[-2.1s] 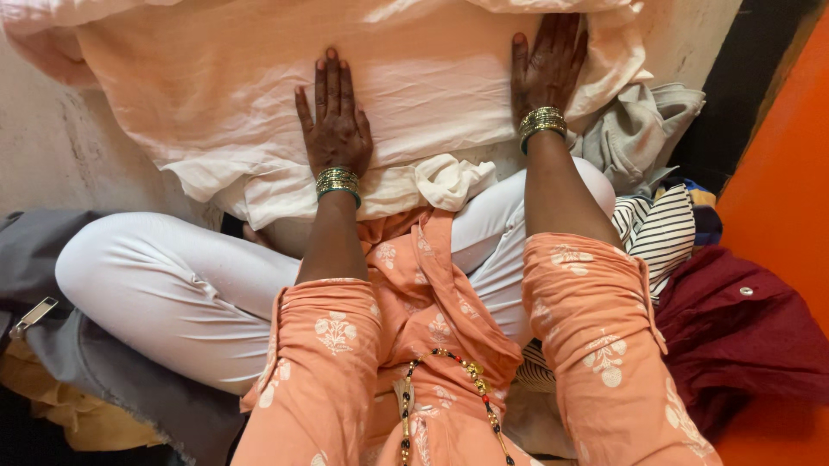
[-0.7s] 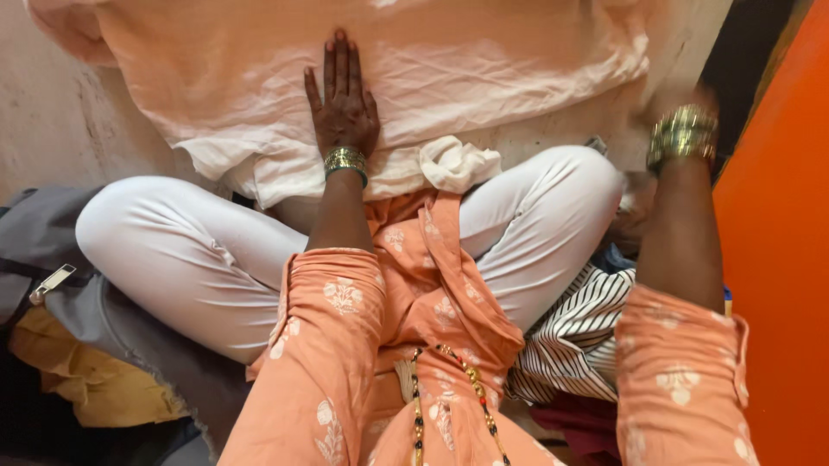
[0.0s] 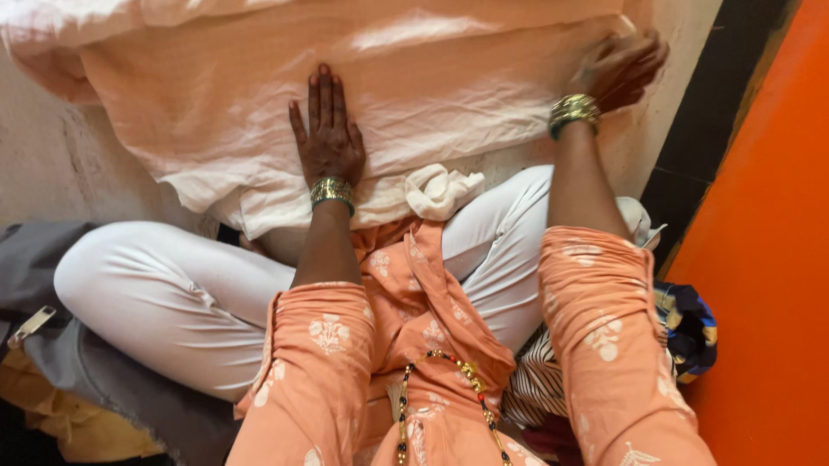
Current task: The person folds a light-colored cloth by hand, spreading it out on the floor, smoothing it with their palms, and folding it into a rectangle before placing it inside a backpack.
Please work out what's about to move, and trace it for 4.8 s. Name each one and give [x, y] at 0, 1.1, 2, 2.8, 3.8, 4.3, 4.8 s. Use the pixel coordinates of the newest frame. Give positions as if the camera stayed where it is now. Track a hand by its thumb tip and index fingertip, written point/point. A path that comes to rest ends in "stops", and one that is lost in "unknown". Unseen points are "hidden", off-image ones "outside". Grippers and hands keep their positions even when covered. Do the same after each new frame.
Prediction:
right hand: [593, 28]/[631, 29] [636, 112]/[641, 109] outside [509, 51]/[552, 29] [457, 51]/[492, 11] [419, 57]/[453, 17] [474, 52]/[513, 22]

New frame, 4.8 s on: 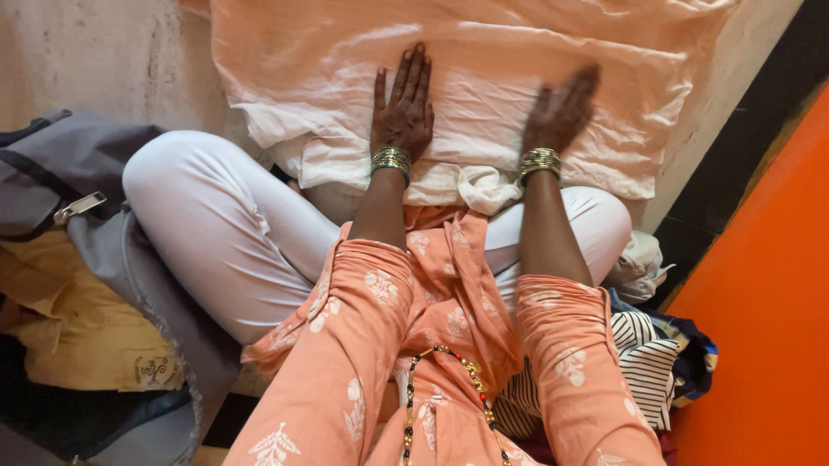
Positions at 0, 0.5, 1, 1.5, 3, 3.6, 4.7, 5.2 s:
cream long-sleeved shirt: [453, 78] [450, 104] [434, 123] [434, 118] [446, 118] [444, 117] [445, 64] [427, 40]
left hand: [426, 105]/[423, 56] [415, 108]/[411, 61] [323, 123]/[320, 111] [314, 113]/[303, 107] [259, 77]/[268, 65] [273, 96]/[264, 89] unknown
right hand: [547, 83]/[587, 66] [417, 158]/[431, 144] [466, 138]/[461, 123] [457, 85]/[469, 54] [503, 131]/[510, 132] [583, 177]/[578, 162] [644, 105]/[673, 74] [531, 5]/outside

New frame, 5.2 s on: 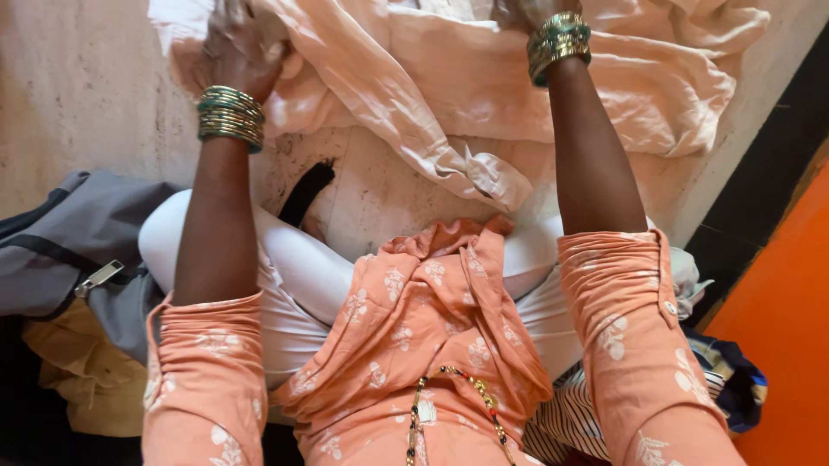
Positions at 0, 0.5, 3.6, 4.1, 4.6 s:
cream long-sleeved shirt: [453, 71] [450, 75] [473, 77] [470, 62] [470, 62]
left hand: [277, 46]/[237, 2] [297, 38]/[273, 17] unknown
right hand: [563, 18]/outside [469, 14]/[488, 1] [561, 61]/[581, 38] [442, 69]/[475, 23] [442, 79]/[465, 34]

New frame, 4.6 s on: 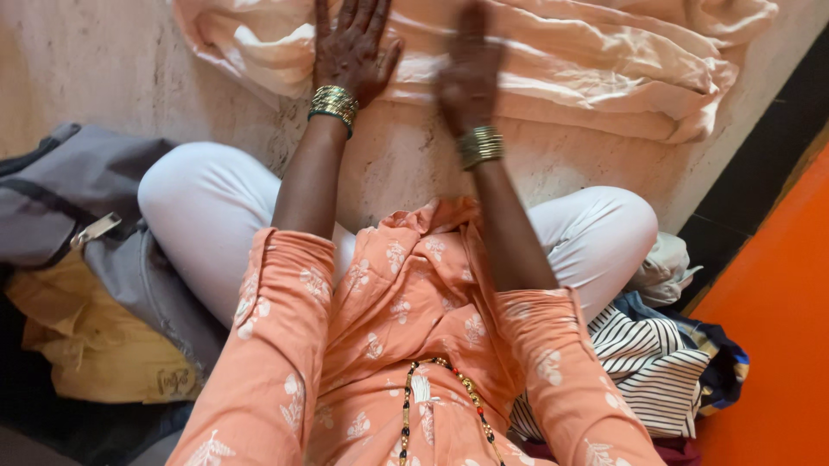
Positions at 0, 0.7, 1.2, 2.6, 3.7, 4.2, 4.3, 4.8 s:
cream long-sleeved shirt: [466, 52] [466, 52] [466, 52] [466, 52] [495, 9] [517, 15] [507, 15] outside
right hand: [443, 57]/[468, 10] [538, 51]/[575, 14] [501, 43]/[538, 6] [572, 55]/[609, 14] [686, 65]/[714, 69] [720, 76]/[779, 65] [716, 86]/[773, 72] [647, 46]/[679, 25]

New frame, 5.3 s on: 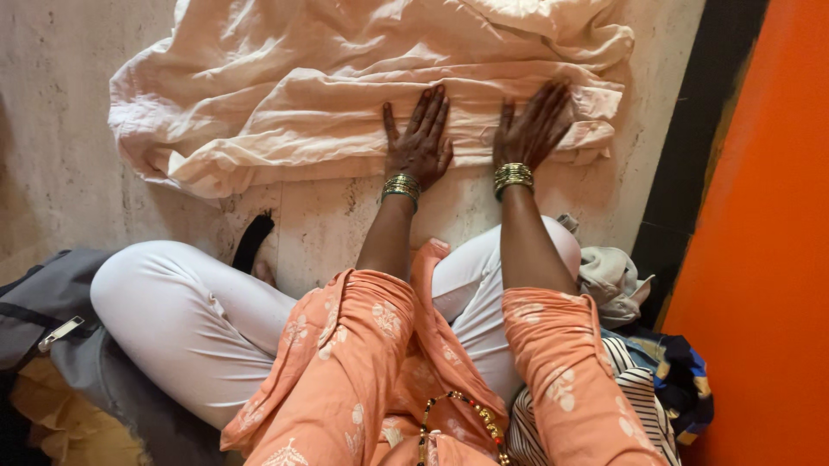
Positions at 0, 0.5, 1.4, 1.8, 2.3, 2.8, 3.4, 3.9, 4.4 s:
left hand: [448, 141]/[445, 95] [450, 138]/[445, 94] [449, 136]/[445, 94] [448, 138]/[444, 94] [440, 136]/[440, 97] [301, 146]/[279, 107] [278, 148]/[247, 114] [328, 148]/[311, 108] [291, 150]/[269, 112]
right hand: [505, 102]/[547, 80] [560, 96]/[609, 92] [459, 110]/[495, 79] [509, 99]/[546, 78] [446, 115]/[473, 85] [442, 116]/[471, 83] [444, 117]/[474, 84] [373, 143]/[386, 100] [479, 122]/[513, 94]

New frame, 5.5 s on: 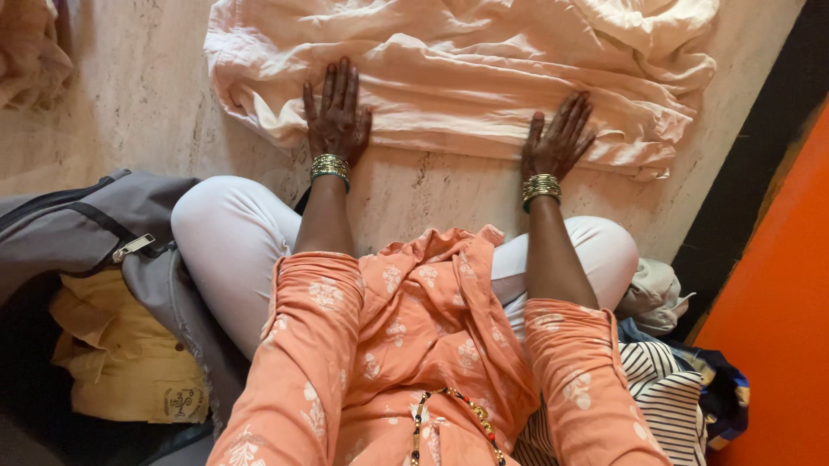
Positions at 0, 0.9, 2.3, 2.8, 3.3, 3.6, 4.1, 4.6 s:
left hand: [368, 108]/[357, 64] [405, 140]/[381, 85] [425, 154]/[404, 99] [427, 154]/[406, 98] [432, 156]/[406, 95] [436, 148]/[434, 102] [431, 138]/[428, 95] [423, 101]/[424, 71]
right hand: [538, 113]/[572, 90] [507, 131]/[548, 101] [480, 151]/[512, 113] [480, 152]/[513, 115] [478, 153]/[515, 118] [448, 155]/[478, 110] [448, 150]/[478, 106] [428, 95]/[440, 52]

